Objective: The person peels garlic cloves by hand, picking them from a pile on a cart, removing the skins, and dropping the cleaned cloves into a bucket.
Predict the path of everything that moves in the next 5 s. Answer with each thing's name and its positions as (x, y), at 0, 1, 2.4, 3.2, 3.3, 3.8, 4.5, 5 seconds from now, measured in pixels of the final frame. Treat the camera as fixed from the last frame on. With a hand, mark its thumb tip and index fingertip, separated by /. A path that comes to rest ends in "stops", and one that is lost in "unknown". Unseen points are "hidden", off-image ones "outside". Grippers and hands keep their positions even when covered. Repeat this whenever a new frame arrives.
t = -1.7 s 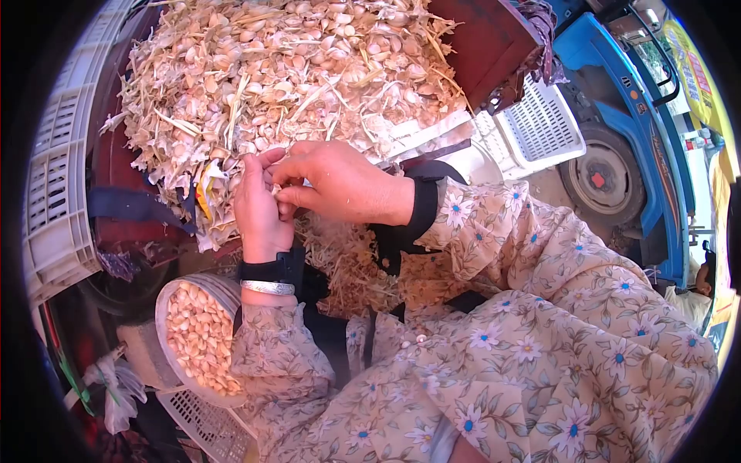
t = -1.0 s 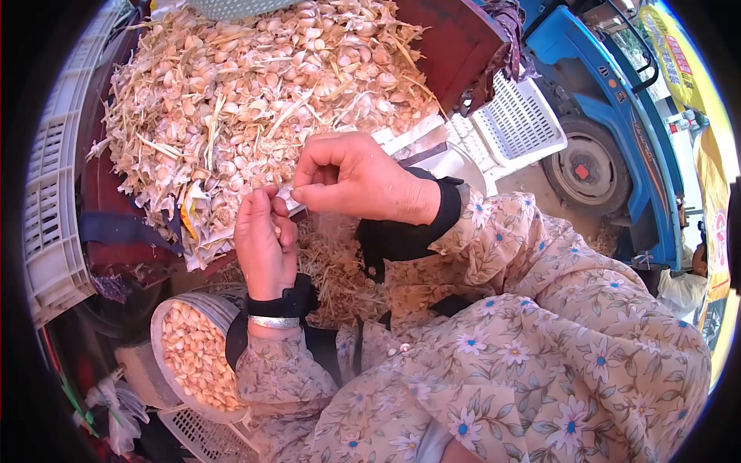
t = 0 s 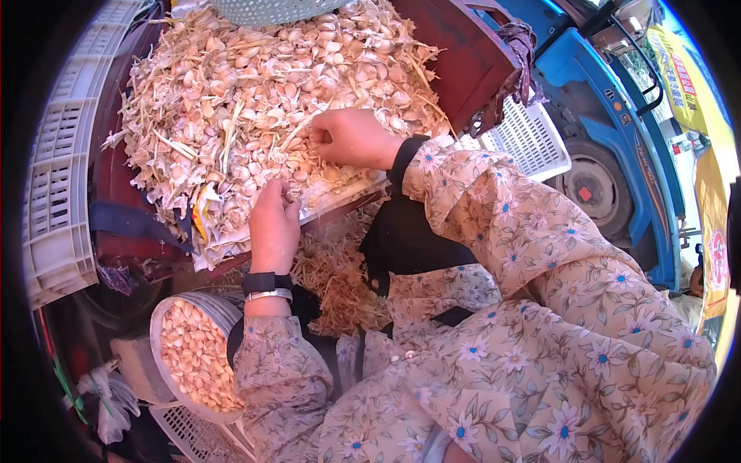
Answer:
pale pink garlic clove: hidden (281, 200) (251, 213) hidden hidden hidden hidden hidden
pale garlic clove: hidden hidden hidden hidden hidden (283, 168) (284, 183) (256, 200)
left hand: (294, 207)/(285, 191) (267, 180)/(290, 179) (236, 196)/(246, 188) (260, 190)/(270, 184) (260, 191)/(269, 185) (271, 185)/(279, 178) (277, 186)/(278, 178) (243, 199)/(248, 198)
right hand: (322, 149)/(325, 142) (293, 177)/(284, 160) (273, 173)/(268, 169) (305, 162)/(297, 152) (304, 160)/(299, 150) (291, 175)/(283, 161) (292, 179)/(283, 168) (308, 152)/(310, 138)

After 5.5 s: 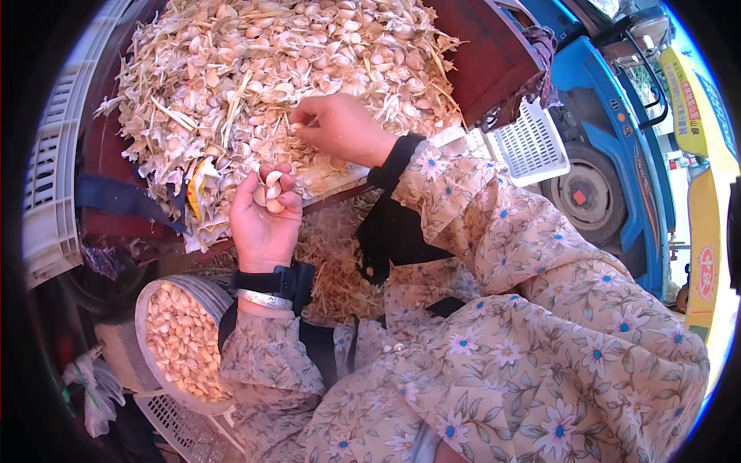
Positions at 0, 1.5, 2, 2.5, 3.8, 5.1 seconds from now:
left hand: (251, 174)/(266, 166) (154, 358)/(156, 354) (308, 176)/(297, 147) (332, 199)/(319, 190) (357, 218)/(351, 212) (315, 165)/(324, 151)
right hand: (302, 132)/(300, 119) (328, 164)/(318, 151) (364, 240)/(333, 227) (371, 139)/(367, 132) (389, 140)/(387, 129) (349, 141)/(342, 122)

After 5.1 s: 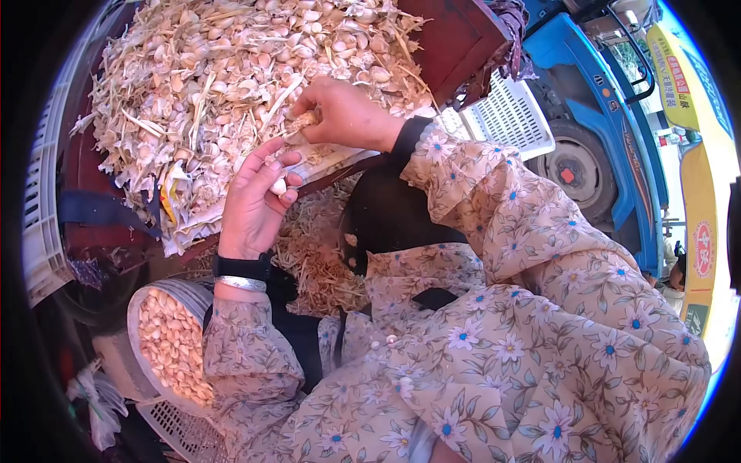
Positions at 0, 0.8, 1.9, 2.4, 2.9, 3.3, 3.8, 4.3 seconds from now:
white garlic clove: (278, 185) (252, 155) hidden hidden hidden hidden hidden hidden
piece of garlic bulb: (304, 120) (317, 126) (307, 121) (306, 126) (294, 167) (310, 271) (336, 293) (351, 306)
dry garlic stalk: hidden hidden hidden hidden hidden (305, 246) (330, 255) (344, 258)
left hand: (274, 158)/(284, 143) (252, 155)/(259, 135) (480, 459)/(491, 405) outside (189, 359)/(159, 354) (307, 281)/(298, 265) (326, 297)/(324, 276) (327, 303)/(329, 286)
right hand: (311, 130)/(303, 112) (320, 115)/(320, 118) (314, 119)/(312, 107) (314, 123)/(306, 113) (303, 168)/(293, 150) (324, 282)/(306, 267) (348, 292)/(324, 280) (359, 293)/(344, 290)

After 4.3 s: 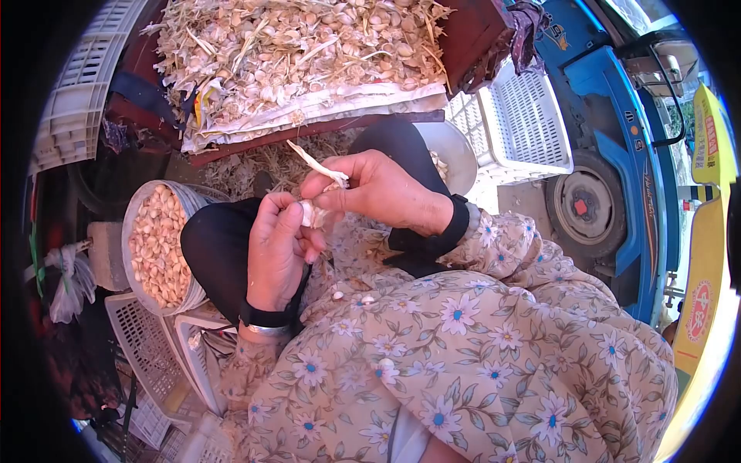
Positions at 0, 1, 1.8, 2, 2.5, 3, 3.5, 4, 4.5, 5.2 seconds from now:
piece of garlic bulb: (310, 214) (288, 218) (309, 231) (318, 238) (318, 236) (314, 230) (291, 227) (283, 232) (215, 247) (273, 269)
left hand: (290, 203)/(299, 195) (288, 224)/(272, 206) (318, 239)/(300, 223) (327, 248)/(308, 233) (318, 239)/(318, 226) (315, 233)/(318, 218) (289, 228)/(290, 216) (279, 233)/(287, 217) (213, 247)/(215, 239) (284, 265)/(281, 261)
right hand: (320, 200)/(308, 195) (299, 204)/(320, 202) (317, 240)/(318, 223) (324, 246)/(328, 234) (322, 232)/(328, 229) (326, 233)/(331, 225) (311, 217)/(310, 219) (326, 142)/(316, 146) (160, 238)/(161, 200) (280, 260)/(294, 251)

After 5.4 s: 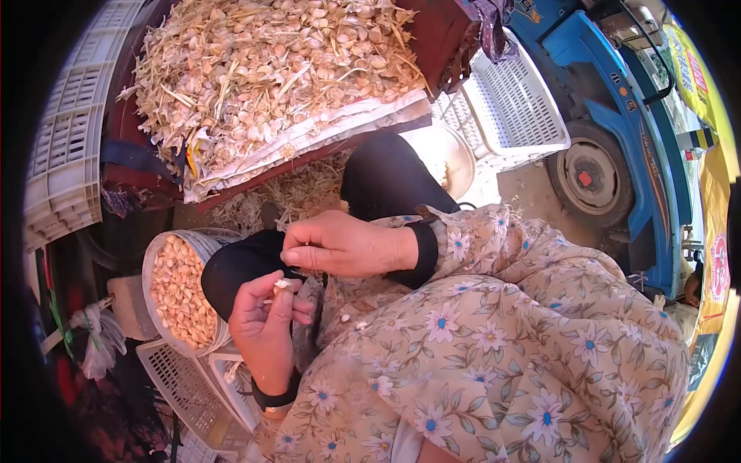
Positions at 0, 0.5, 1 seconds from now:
left hand: (288, 290)/(283, 276) outside unknown
right hand: (291, 260)/(296, 260) (268, 134)/(261, 126) (284, 121)/(280, 101)

